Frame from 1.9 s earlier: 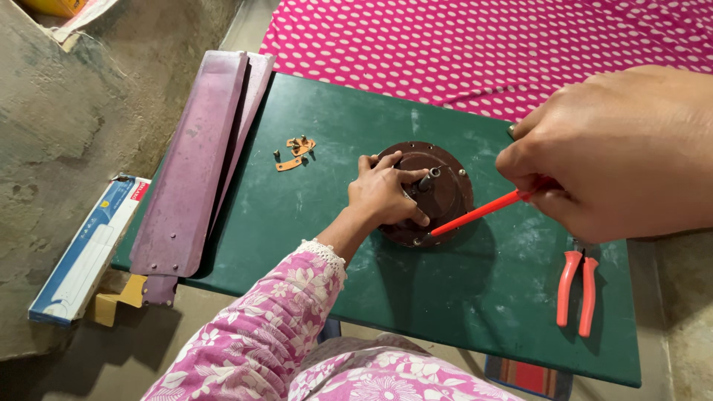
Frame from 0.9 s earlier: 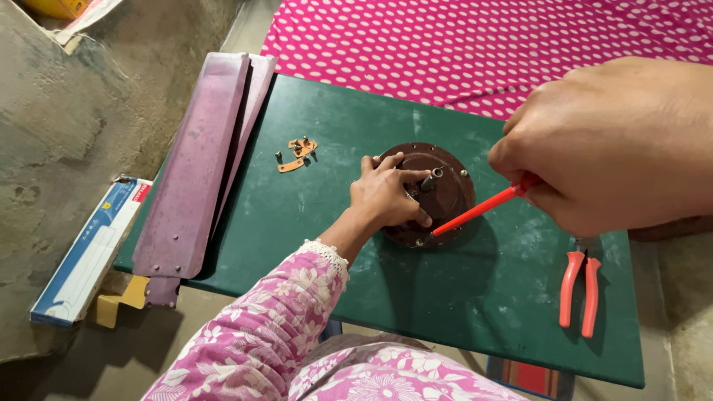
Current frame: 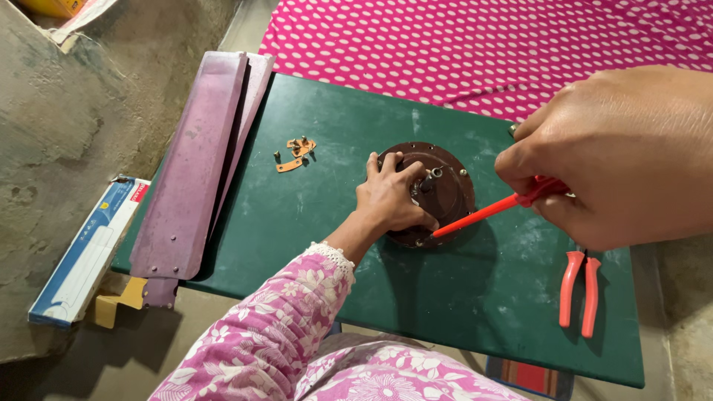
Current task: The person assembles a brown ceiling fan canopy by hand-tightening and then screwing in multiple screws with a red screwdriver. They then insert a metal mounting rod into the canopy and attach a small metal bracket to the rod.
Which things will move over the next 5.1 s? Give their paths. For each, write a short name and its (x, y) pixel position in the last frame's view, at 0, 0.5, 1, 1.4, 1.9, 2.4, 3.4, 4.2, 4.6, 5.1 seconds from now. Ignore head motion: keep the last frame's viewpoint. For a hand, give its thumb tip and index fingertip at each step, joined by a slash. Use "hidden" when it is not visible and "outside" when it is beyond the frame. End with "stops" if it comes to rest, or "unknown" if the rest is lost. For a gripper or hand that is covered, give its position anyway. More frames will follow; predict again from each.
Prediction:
red screwdriver: (511, 202) (504, 217) (520, 207) (511, 218) (513, 206) (514, 220) (516, 210) (525, 204) (530, 213) (538, 219)
left hand: (433, 233)/(424, 169) (429, 240)/(421, 157) (429, 239)/(420, 155) (428, 239)/(419, 157) (430, 238)/(418, 156) (429, 240)/(418, 158) stops
right hand: (557, 200)/(555, 200) (586, 213)/(534, 208) (558, 212)/(551, 205) (576, 226)/(523, 220) (546, 214)/(547, 209) (564, 225)/(556, 218) (549, 217)/(549, 201) (558, 207)/(558, 193) (588, 219)/(559, 207) (596, 230)/(567, 217)

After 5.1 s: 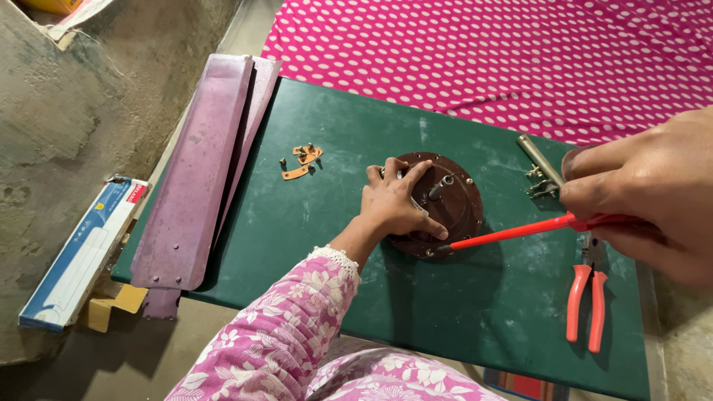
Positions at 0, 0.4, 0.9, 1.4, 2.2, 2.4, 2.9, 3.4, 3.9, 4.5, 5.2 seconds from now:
red screwdriver: (555, 224) (558, 225) (555, 221) (554, 220) (534, 222) (530, 220) (543, 208) (531, 186) (524, 167) (537, 176) (552, 187)
left hand: (441, 241)/(428, 164) (440, 242)/(428, 163) (440, 243)/(427, 164) (440, 243)/(428, 163) (435, 243)/(427, 163) (434, 243)/(428, 163) (438, 241)/(426, 161) (439, 239)/(425, 160) (465, 205)/(483, 173) (443, 225)/(408, 158) (442, 214)/(407, 159)
right hand: (614, 236)/(584, 222) (604, 235)/(574, 218) (613, 233)/(586, 216) (611, 232)/(586, 215) (575, 225)/(571, 215) (561, 220)/(570, 218) (581, 206)/(580, 182) (474, 222)/(460, 214) (476, 210)/(468, 197) (470, 226)/(461, 217) (466, 227)/(470, 221)

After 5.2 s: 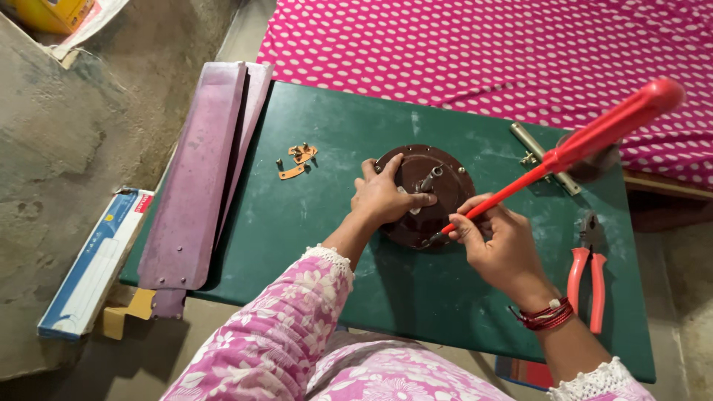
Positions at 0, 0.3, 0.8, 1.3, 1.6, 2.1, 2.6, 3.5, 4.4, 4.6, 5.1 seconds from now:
red screwdriver: (537, 173) (592, 168) (663, 175) (639, 190) (625, 180) (584, 180) (555, 185) (517, 179) (509, 174) (519, 174) (525, 176)
round brown fan motor housing: (424, 196) (424, 199) (417, 205) (413, 199) (420, 199) (420, 193) (418, 193) (417, 196) (410, 188) (410, 188) (415, 194)
left hand: (435, 206)/(400, 155) (434, 207)/(401, 157) (414, 213)/(418, 160) (412, 199)/(361, 163) (415, 206)/(369, 154) (396, 190)/(370, 183) (392, 186)/(366, 170) (386, 201)/(365, 185) (431, 238)/(435, 224) (425, 235)/(427, 223) (375, 195)/(370, 188)
right hand: (455, 217)/(460, 211) (482, 204)/(484, 199) (526, 195)/(528, 195) (518, 204)/(523, 204) (509, 201)/(514, 200) (481, 211)/(487, 207) (464, 214)/(472, 210) (448, 218)/(452, 214) (445, 223)/(440, 215) (445, 219)/(444, 215) (444, 220)/(449, 220)

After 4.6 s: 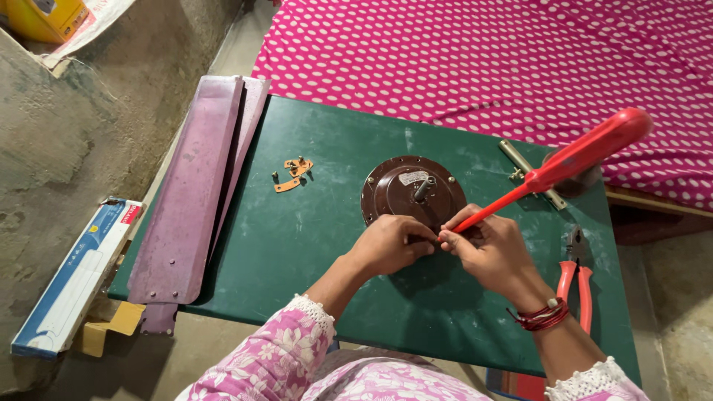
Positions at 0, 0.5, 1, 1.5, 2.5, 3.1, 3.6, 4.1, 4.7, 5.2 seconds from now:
red screwdriver: (519, 192) (525, 193) (536, 200) (524, 190) (528, 180) (538, 197) (526, 192) (533, 194) (540, 199) (530, 191)
left hand: (427, 249)/(429, 237) (375, 208)/(370, 201) (375, 207)/(369, 202) (375, 208)/(369, 202) (375, 207)/(368, 200) (375, 207)/(370, 204) stops
right hand: (447, 234)/(447, 230) (447, 235)/(451, 234) (454, 235)/(447, 234) (448, 235)/(445, 224) (452, 236)/(444, 228) (442, 233)/(452, 237) (447, 242)/(439, 236) (440, 240)/(442, 239) (464, 240)/(453, 233) (454, 231)/(457, 229)

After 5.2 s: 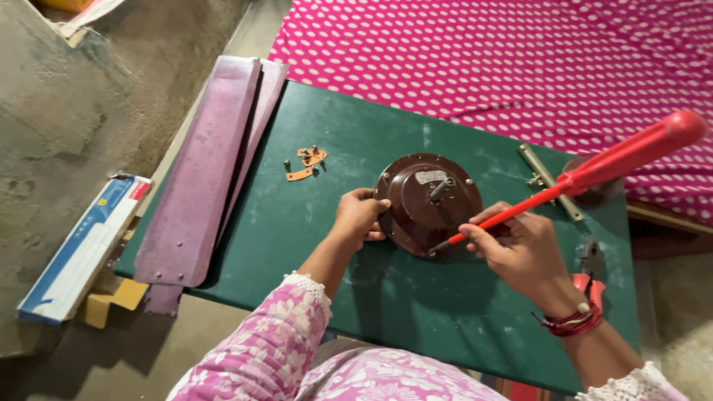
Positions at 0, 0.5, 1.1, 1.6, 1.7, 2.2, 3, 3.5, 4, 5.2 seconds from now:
red screwdriver: (550, 194) (549, 216) (553, 212) (552, 216) (552, 218) (547, 217) (551, 221) (549, 222) (537, 223) (518, 220)
left hand: (386, 201)/(382, 196) (386, 199)/(382, 195) (385, 199)/(378, 193) (385, 198)/(379, 193) (385, 198)/(378, 194) (385, 198)/(379, 193) (387, 198)/(380, 193) (386, 197)/(381, 193) (411, 193)/(381, 195) (407, 192)/(372, 194)
right hand: (467, 229)/(470, 227) (570, 204)/(579, 170) (588, 198)/(614, 173) (587, 205)/(616, 184) (588, 204)/(617, 183) (583, 207)/(608, 188) (588, 208)/(619, 190) (582, 217)/(613, 202) (571, 233)/(560, 218) (551, 222)/(548, 217)

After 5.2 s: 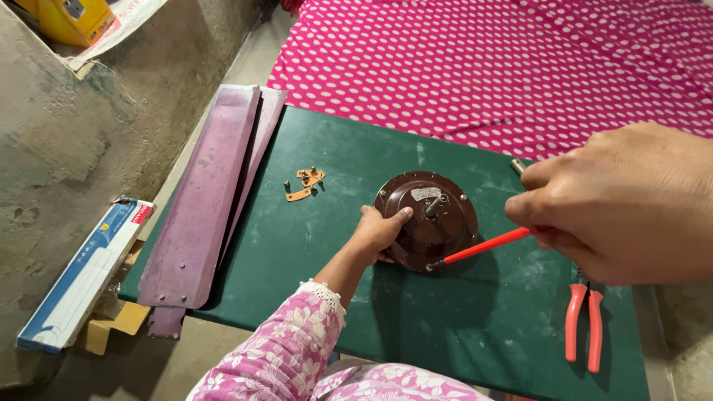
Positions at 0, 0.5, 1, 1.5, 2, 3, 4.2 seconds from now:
red screwdriver: (519, 233) (517, 237) (525, 239) (520, 243) (532, 230) (504, 247) (531, 241)
right hand: (551, 234)/(548, 229) (576, 237)/(539, 225) (567, 245)/(557, 228) (579, 253)/(566, 238) (559, 237)/(559, 221) (560, 254)/(566, 243) (592, 253)/(563, 242)

